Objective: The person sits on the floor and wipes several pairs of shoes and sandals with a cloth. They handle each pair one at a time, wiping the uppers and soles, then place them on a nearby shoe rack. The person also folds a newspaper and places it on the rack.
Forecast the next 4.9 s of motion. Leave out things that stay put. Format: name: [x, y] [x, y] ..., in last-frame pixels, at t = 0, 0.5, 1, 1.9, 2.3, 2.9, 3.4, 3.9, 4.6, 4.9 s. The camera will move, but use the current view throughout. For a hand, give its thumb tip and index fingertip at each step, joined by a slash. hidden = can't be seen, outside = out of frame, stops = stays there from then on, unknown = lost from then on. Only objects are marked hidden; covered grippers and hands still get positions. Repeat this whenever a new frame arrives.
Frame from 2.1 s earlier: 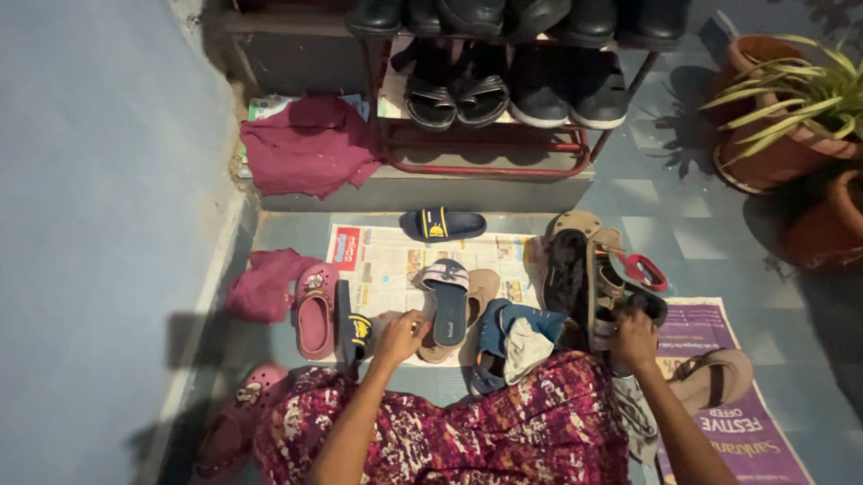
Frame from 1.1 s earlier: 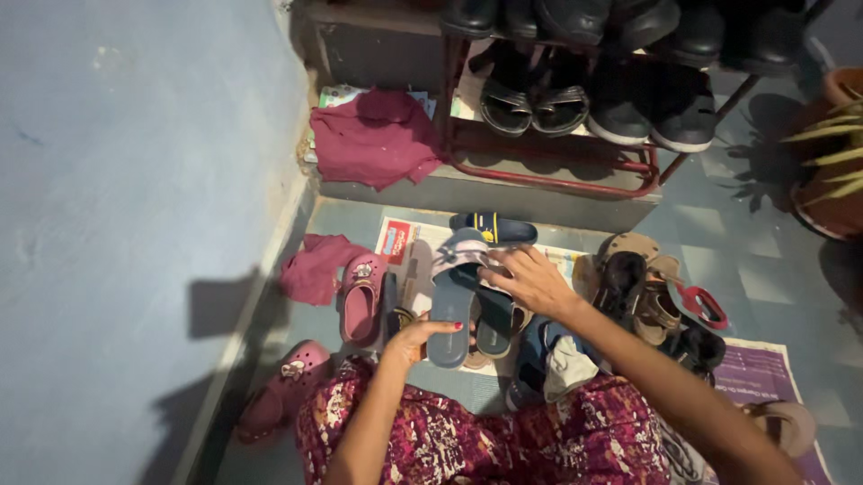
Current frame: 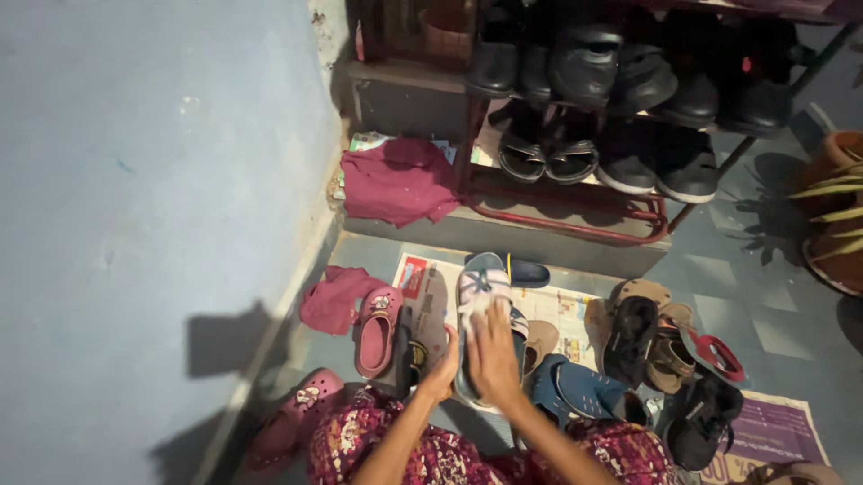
white wiping cloth: [483, 313] [477, 307] [471, 302] [520, 234] [484, 264] [541, 264] [481, 286] [560, 304] [508, 378] [508, 371]
blue slide sandal with pink bow strap: [481, 317] [473, 306] [468, 299] [482, 314] [473, 323] [480, 311] [474, 312] [457, 313] [430, 352] [430, 352]
left hand: [447, 327]/[464, 332] [444, 322]/[462, 332] [440, 317]/[470, 320] [462, 328]/[480, 331] [457, 323]/[476, 327] [460, 322]/[477, 330] [454, 319]/[482, 336] [440, 316]/[462, 324] [489, 330]/[477, 307] [492, 331]/[502, 304]
right hand: [467, 337]/[475, 312] [467, 313]/[468, 294] [466, 342]/[463, 318] [530, 268]/[526, 249] [517, 286]/[514, 265] [535, 283]/[536, 267] [490, 316]/[480, 282] [562, 306]/[565, 289] [500, 405]/[493, 375] [508, 404]/[495, 378]

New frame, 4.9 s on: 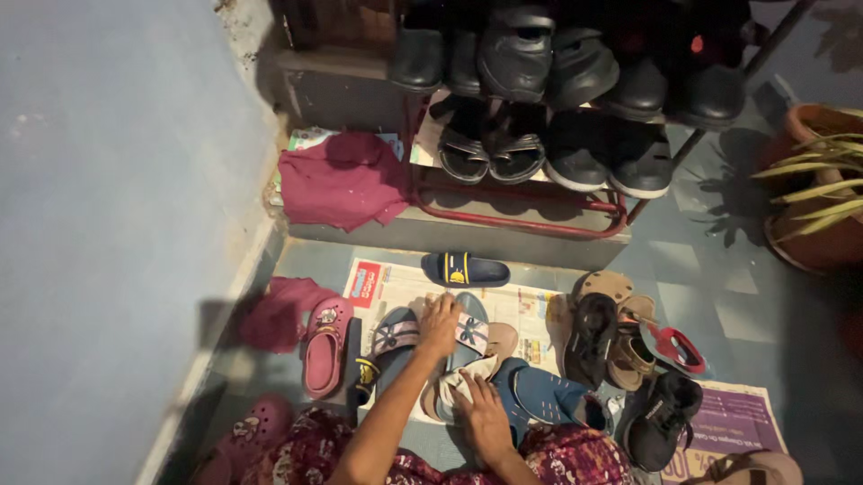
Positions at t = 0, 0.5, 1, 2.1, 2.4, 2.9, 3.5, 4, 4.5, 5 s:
white wiping cloth: [465, 380] [480, 358] hidden [527, 394] [513, 367] [581, 304] [598, 319] [540, 346] [543, 355] [571, 319]
blue slide sandal with pink bow strap: [468, 339] [487, 342] [511, 362] [480, 375] [493, 372] [505, 385] [495, 386] [503, 384] [489, 396] [512, 373]
left hand: [453, 334]/[462, 306] [478, 324]/[461, 306] [484, 339]/[486, 334] [460, 345]/[476, 347] [456, 335]/[497, 335] [463, 343]/[505, 327] [445, 338]/[492, 320] [461, 325]/[508, 317] [481, 359]/[466, 348] [494, 365]/[505, 368]
right hand: [468, 412]/[454, 386] [473, 382]/[478, 346] [488, 398]/[488, 368] [530, 392]/[531, 381] [527, 383]/[528, 361] [566, 336]/[570, 306] [582, 342]/[579, 316] [517, 367]/[536, 330] [523, 363]/[528, 333] [561, 331]/[576, 306]

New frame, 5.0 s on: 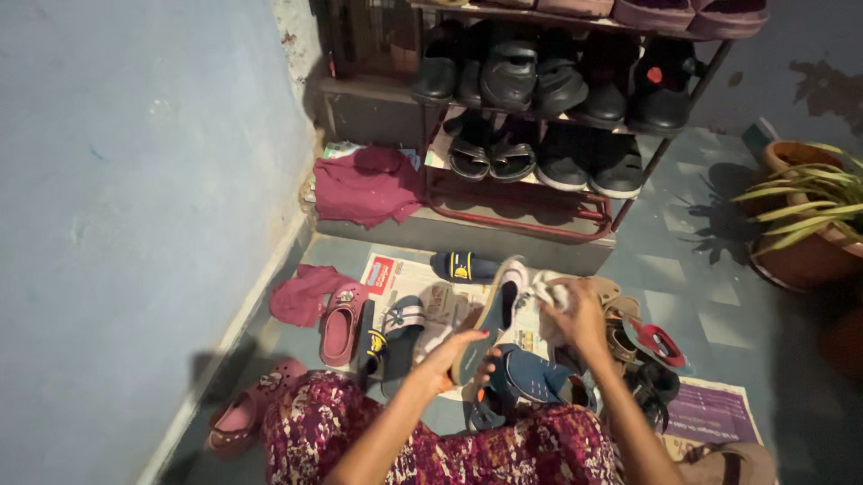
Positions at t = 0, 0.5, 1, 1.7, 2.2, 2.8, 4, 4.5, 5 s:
white wiping cloth: [549, 290] hidden hidden [458, 415] [512, 386] [508, 377] stops
blue slide sandal with pink bow strap: [401, 344] [401, 344] [401, 344] [401, 344] [401, 344] [395, 340] [403, 349] [413, 353] [419, 362]
blue slide sandal with pink bow strap: [492, 319] [503, 304] [508, 297] [450, 292] [488, 356] [489, 369] [491, 356] [487, 372] [483, 372]
left hand: [482, 328]/[493, 336] [497, 336]/[495, 316] [490, 326]/[501, 324] [428, 298]/[461, 302] [484, 367]/[472, 360] [404, 324]/[380, 314] [412, 317]/[391, 316] [416, 318]/[386, 309] [417, 320]/[398, 315]
right hand: [541, 302]/[555, 282] [512, 299]/[508, 285] [511, 296]/[511, 275] [490, 395]/[472, 397] [501, 348]/[503, 355] [500, 365]/[520, 360] [543, 347]/[539, 351] [543, 372]/[535, 368] [537, 377]/[532, 373]

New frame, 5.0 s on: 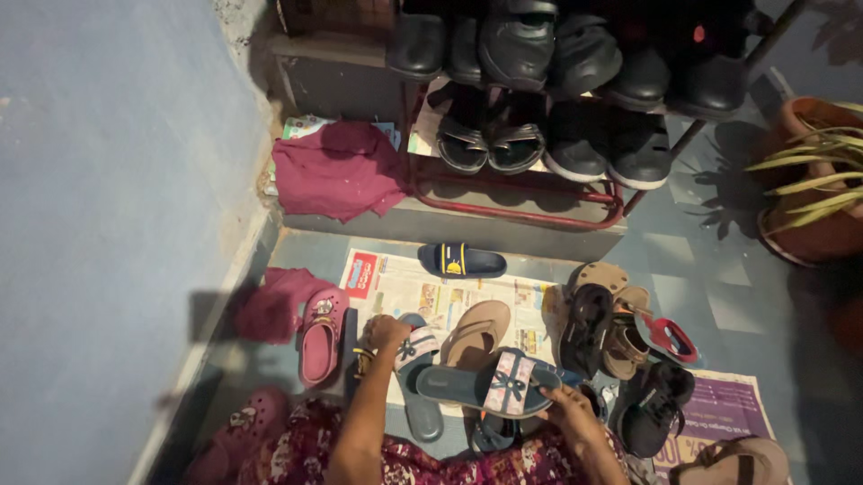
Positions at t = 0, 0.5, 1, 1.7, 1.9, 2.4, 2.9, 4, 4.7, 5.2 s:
white wiping cloth: [524, 412] [524, 412] [524, 412] [524, 412] [524, 412] [524, 412] [524, 412] hidden [516, 384] [500, 376]
blue slide sandal with pink bow strap: [418, 376] [433, 332] [440, 302] [440, 251] [438, 161] [445, 96] [438, 112] stops
blue slide sandal with pink bow strap: [488, 385] [499, 361] [502, 360] [484, 306] [461, 215] [431, 109] [410, 139] stops
left hand: [412, 322]/[391, 315] [396, 286]/[396, 286] [399, 258]/[399, 255] [394, 232]/[405, 229] [415, 256]/[406, 248] [378, 275]/[371, 267] [349, 275]/[344, 270] [511, 313]/[486, 294] [497, 370]/[480, 363] [489, 382]/[491, 359]
right hand: [547, 388]/[540, 382] [548, 379]/[544, 368] [542, 366]/[518, 365] [512, 321]/[501, 304] [477, 238]/[471, 223] [428, 108]/[436, 105] [453, 204]/[447, 204] [481, 373]/[482, 369] [525, 377]/[525, 364] [529, 366]/[526, 345]

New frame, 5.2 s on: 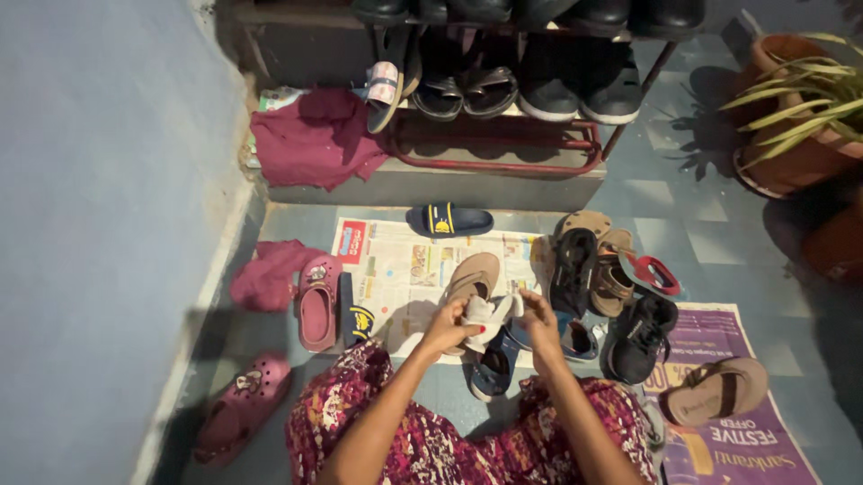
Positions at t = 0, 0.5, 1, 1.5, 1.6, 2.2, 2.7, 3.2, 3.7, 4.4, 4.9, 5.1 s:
white wiping cloth: [491, 318] [504, 333] [555, 329] [532, 248] [461, 285] [475, 268] [477, 316] [477, 280] [511, 253] [446, 292] [450, 302] [469, 282]
tan flip-flop: [468, 290] [468, 290] [463, 282] [449, 291] [459, 286] [451, 284] [436, 274] [453, 294] [479, 298] [450, 268] [453, 274] [465, 283]
left hand: [482, 332]/[482, 311] [492, 354]/[490, 316] [456, 270]/[475, 278] [465, 298]/[455, 278] [467, 302]/[457, 278] [429, 289]/[452, 268] [397, 277]/[439, 268] [462, 292]/[474, 288] [452, 288]/[491, 311] [423, 285]/[455, 286] [426, 289]/[461, 291] [438, 288]/[467, 300]
right hand: [520, 312]/[515, 293] [502, 329]/[498, 327] [546, 331]/[550, 325] [524, 271]/[529, 246] [500, 286]/[490, 261] [505, 272]/[492, 249] [500, 330]/[492, 304] [466, 295]/[492, 258] [497, 264]/[514, 237] [460, 324]/[453, 278] [468, 336]/[452, 294] [476, 295]/[469, 268]

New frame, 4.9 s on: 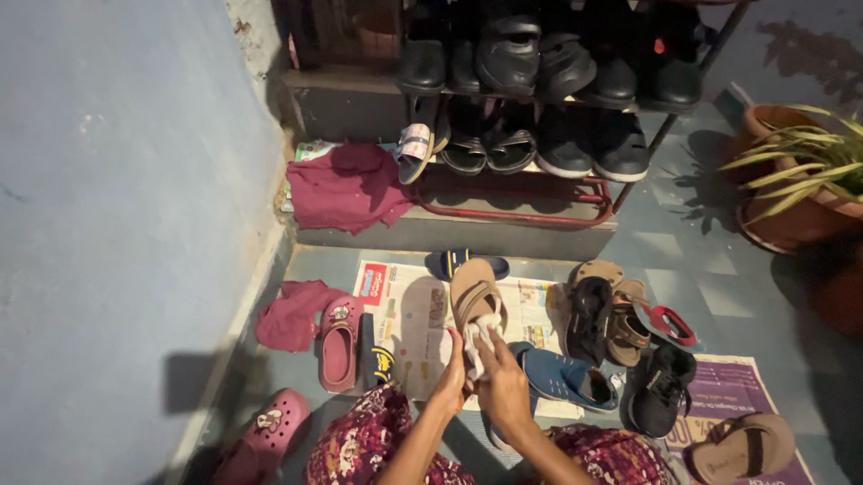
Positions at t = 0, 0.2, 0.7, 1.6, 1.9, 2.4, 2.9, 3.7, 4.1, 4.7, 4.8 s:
white wiping cloth: [479, 342] [495, 324] [579, 403] [712, 416] [575, 372] [487, 364] [463, 353] [471, 353] [532, 278] [538, 288] [537, 314]
tan flip-flop: [477, 317] [488, 325] [447, 332] [439, 334] stops
tan flip-flop: [740, 450] [740, 450] [740, 450] [720, 374] [568, 317] [491, 308] [475, 301] [473, 301] [496, 311] [495, 313] [489, 316]
left hand: [449, 330]/[481, 334] [460, 330]/[486, 342] [455, 336]/[458, 344] [466, 358]/[446, 350] [505, 354]/[517, 355] [468, 328]/[492, 329] [458, 329]/[481, 330] [453, 331]/[475, 328] [470, 335]/[491, 335] [468, 340]/[495, 337] [466, 333]/[495, 334]
right hand: [491, 377]/[476, 336] [497, 337]/[491, 311] [599, 403]/[595, 390] [718, 395]/[724, 387] [573, 354]/[577, 334] [497, 341]/[501, 334] [486, 379]/[471, 339] [491, 392]/[478, 355] [553, 320]/[542, 289] [547, 306]/[541, 278] [560, 334]/[533, 302]

